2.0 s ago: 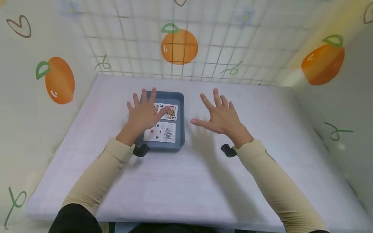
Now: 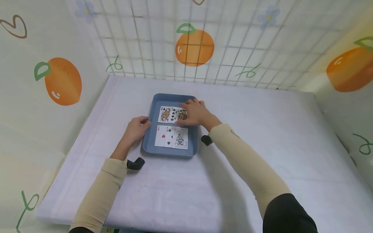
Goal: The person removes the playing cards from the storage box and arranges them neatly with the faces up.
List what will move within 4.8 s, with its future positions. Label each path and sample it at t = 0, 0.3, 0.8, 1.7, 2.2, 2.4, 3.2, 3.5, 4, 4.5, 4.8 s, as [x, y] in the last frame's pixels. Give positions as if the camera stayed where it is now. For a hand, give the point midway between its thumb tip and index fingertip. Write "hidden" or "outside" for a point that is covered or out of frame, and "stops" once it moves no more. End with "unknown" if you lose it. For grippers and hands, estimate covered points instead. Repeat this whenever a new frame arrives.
king of spades card: [182, 115] [182, 115] [183, 115] [183, 116] [183, 115] [183, 113] [199, 107] [205, 107] [208, 111] [206, 115] [204, 116]
right hand: [189, 115] [189, 116] [189, 116] [189, 117] [189, 115] [191, 113] [206, 108] [212, 109] [215, 113] [213, 117] [211, 117]

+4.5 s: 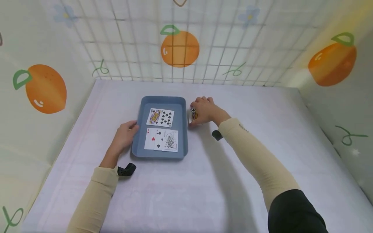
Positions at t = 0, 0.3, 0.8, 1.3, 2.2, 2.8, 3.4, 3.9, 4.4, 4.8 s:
right hand: [201, 116] [200, 117] [200, 118] [199, 116] [198, 106] [184, 107] [178, 110] [174, 113] [171, 115] [172, 116]

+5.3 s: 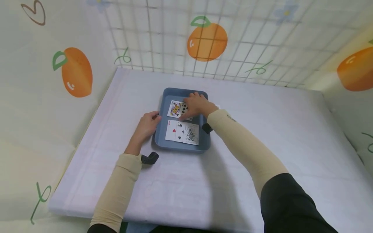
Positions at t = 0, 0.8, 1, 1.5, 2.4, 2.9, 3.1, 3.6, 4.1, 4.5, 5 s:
ten of spades card: [185, 109] [186, 109] [187, 109] [192, 107] [206, 106] [219, 108] [223, 108] [228, 110] [230, 112] stops
right hand: [193, 112] [194, 112] [195, 111] [201, 108] [215, 108] [228, 110] [231, 111] [236, 113] [238, 115] stops

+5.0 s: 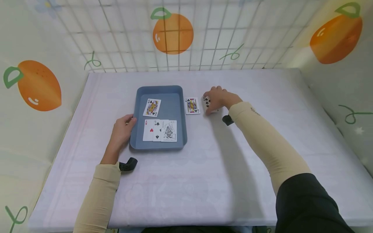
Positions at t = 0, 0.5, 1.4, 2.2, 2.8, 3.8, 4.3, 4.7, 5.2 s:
right hand: [216, 105] [217, 105] [220, 103] [214, 99] [204, 98] [180, 99] [172, 101] [167, 104] [160, 106]

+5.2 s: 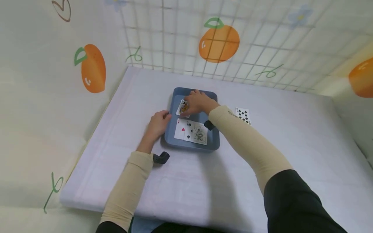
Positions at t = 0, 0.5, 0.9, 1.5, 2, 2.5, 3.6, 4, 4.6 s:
black queen card: [184, 107] [182, 108] [182, 108] [183, 108] [190, 105] [201, 106] [225, 104] [237, 106] [250, 112]
right hand: [194, 108] [192, 108] [192, 108] [193, 109] [201, 107] [211, 107] [236, 108] [247, 110] [260, 116]

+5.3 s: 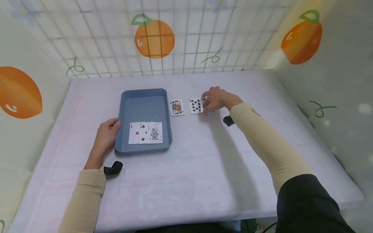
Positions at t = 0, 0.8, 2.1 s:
black queen card: [206, 103] [212, 104] [216, 105]

